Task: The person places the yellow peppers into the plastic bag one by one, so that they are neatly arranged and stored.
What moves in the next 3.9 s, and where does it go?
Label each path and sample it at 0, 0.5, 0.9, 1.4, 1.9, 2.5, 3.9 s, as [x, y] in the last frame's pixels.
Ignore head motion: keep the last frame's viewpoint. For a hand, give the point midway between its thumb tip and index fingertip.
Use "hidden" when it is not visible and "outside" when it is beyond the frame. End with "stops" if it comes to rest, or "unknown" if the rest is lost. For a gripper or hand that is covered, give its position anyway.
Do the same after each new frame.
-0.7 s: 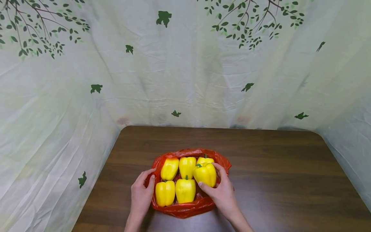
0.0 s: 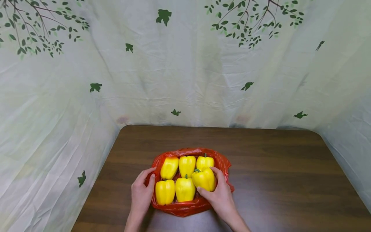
right hand: [197, 176] [198, 180] [199, 184] [199, 184] [198, 182] stops

